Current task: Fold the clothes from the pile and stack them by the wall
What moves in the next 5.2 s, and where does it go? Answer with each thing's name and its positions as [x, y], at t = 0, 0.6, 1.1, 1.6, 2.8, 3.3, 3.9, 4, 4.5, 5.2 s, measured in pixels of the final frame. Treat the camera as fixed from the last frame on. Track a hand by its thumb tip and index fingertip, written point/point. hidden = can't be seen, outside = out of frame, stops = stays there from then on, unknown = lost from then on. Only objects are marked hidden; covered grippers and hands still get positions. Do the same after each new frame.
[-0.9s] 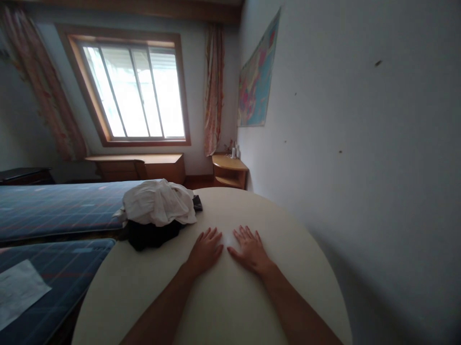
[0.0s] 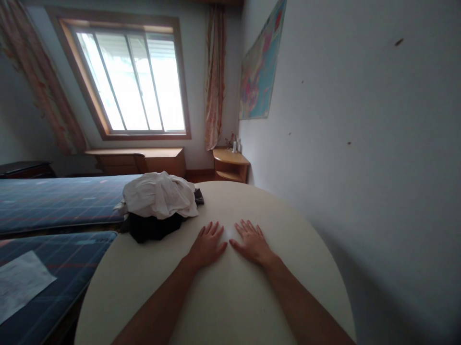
white long-sleeved shirt: [164, 195] [164, 195] [164, 195] [164, 195] [187, 212] [211, 225] [213, 236] [214, 234] [220, 237] [232, 273]
left hand: [225, 243]/[223, 227] [225, 243]/[224, 228] [225, 243]/[223, 228] [203, 218]/[200, 206] [232, 240]/[242, 233] [222, 234]/[221, 234] [191, 210]/[191, 214] [185, 209]/[185, 213] [216, 233]/[211, 216] [211, 226]/[208, 225]

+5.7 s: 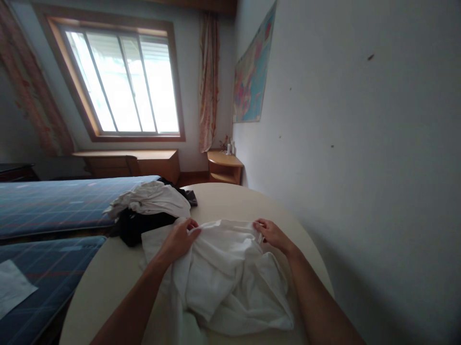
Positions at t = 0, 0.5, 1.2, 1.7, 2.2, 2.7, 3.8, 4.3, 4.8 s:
white long-sleeved shirt: [225, 274] [223, 274] [224, 261] [217, 238] [212, 232] [215, 231] [215, 222] stops
left hand: [197, 229]/[196, 229] [199, 250]/[193, 229] [199, 238]/[187, 231] [185, 218]/[183, 210] [182, 231]/[184, 219] [181, 221]/[183, 221] [189, 227]/[195, 226] [189, 233]/[199, 234] [192, 228]/[199, 225]
right hand: [252, 223]/[252, 227] [249, 237]/[252, 233] [255, 229]/[261, 224] [262, 213]/[263, 208] [226, 258]/[226, 254] [257, 225]/[249, 221] [264, 218]/[258, 211] [230, 230]/[227, 229] [248, 219]/[245, 217]

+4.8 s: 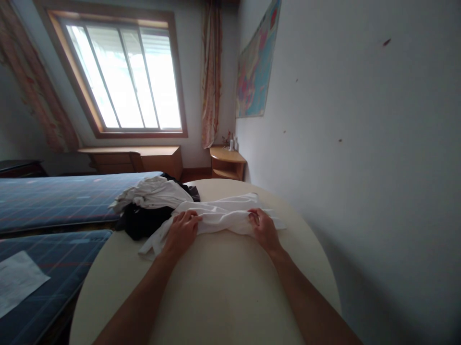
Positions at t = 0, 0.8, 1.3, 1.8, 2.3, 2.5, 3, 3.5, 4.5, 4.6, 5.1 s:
white long-sleeved shirt: [218, 216] [219, 214] [220, 247] [227, 269] [224, 271] [227, 270] [223, 278] [223, 277] [211, 264] stops
left hand: [196, 223]/[203, 220] [201, 218]/[204, 215] [207, 294]/[207, 297] [209, 290]/[215, 259] [208, 309]/[215, 286] [214, 251]/[218, 238] [209, 272]/[211, 258] [210, 233]/[211, 229] [182, 218]/[178, 223] [181, 216]/[174, 221] [191, 210]/[194, 203]
right hand: [251, 215]/[248, 212] [254, 209]/[252, 209] [248, 277]/[245, 277] [263, 278]/[255, 257] [265, 275]/[266, 276] [256, 246]/[252, 238] [251, 247]/[254, 243] [248, 214]/[247, 205] [259, 211]/[259, 214] [261, 208]/[261, 211] [254, 218]/[252, 210]

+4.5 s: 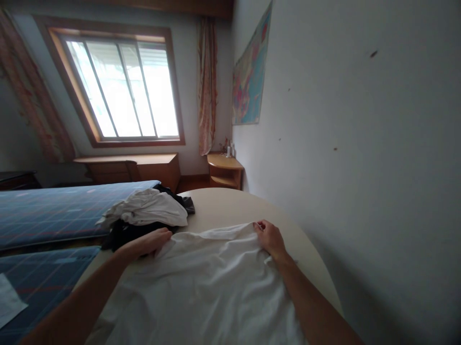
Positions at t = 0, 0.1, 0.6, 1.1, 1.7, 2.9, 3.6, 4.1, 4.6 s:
white long-sleeved shirt: [203, 287] [203, 285] [205, 286] [212, 286] [218, 288] [213, 296] [208, 296] stops
left hand: [172, 235]/[168, 241] [171, 233]/[164, 239] [181, 226]/[186, 218] [208, 261]/[206, 244] [224, 264]/[224, 246] [222, 262]/[224, 245] [220, 261]/[224, 246] [215, 255]/[219, 234] [217, 249]/[223, 245]
right hand: [255, 223]/[256, 226] [257, 221]/[257, 223] [250, 232]/[248, 223] [264, 238]/[263, 236] [278, 228]/[277, 223] [288, 244]/[290, 245] [239, 269]/[248, 246] [233, 292]/[226, 252] [239, 275]/[237, 277]

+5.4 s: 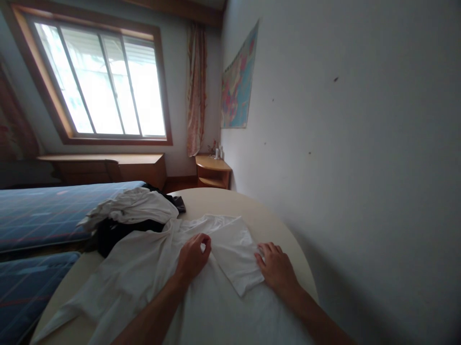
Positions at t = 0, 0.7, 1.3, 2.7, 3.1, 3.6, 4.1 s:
white long-sleeved shirt: [203, 286] [201, 288] [201, 288] [195, 263] [200, 253] [199, 253] [211, 267]
left hand: [207, 241]/[209, 243] [206, 245]/[212, 239] [208, 241]/[211, 243] [176, 211]/[180, 214] [182, 204]/[184, 207] [222, 229]/[218, 218] [227, 238]/[231, 228]
right hand: [257, 254]/[256, 249] [238, 300]/[233, 286] [243, 286]/[246, 290] [221, 231]/[225, 221] [225, 220]/[229, 212] [225, 214]/[226, 208] [249, 227]/[251, 221]

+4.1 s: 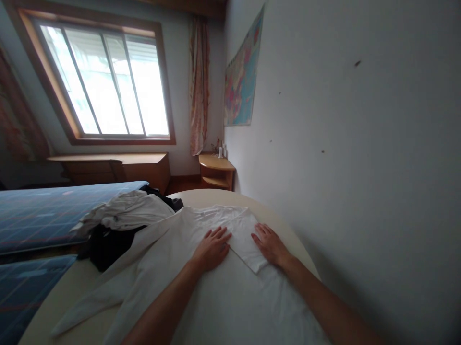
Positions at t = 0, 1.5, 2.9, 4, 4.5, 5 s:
white long-sleeved shirt: [210, 278] [203, 282] [194, 279] [205, 263] [210, 254] [215, 269]
left hand: [228, 246]/[233, 235] [224, 235]/[229, 230] [213, 234]/[215, 221] [218, 219]/[219, 212] [219, 207]/[221, 202] [224, 241]/[230, 234]
right hand: [253, 234]/[256, 226] [233, 275]/[229, 270] [224, 339]/[222, 330] [216, 240]/[223, 227] [217, 225]/[223, 215] [228, 241]/[226, 232]

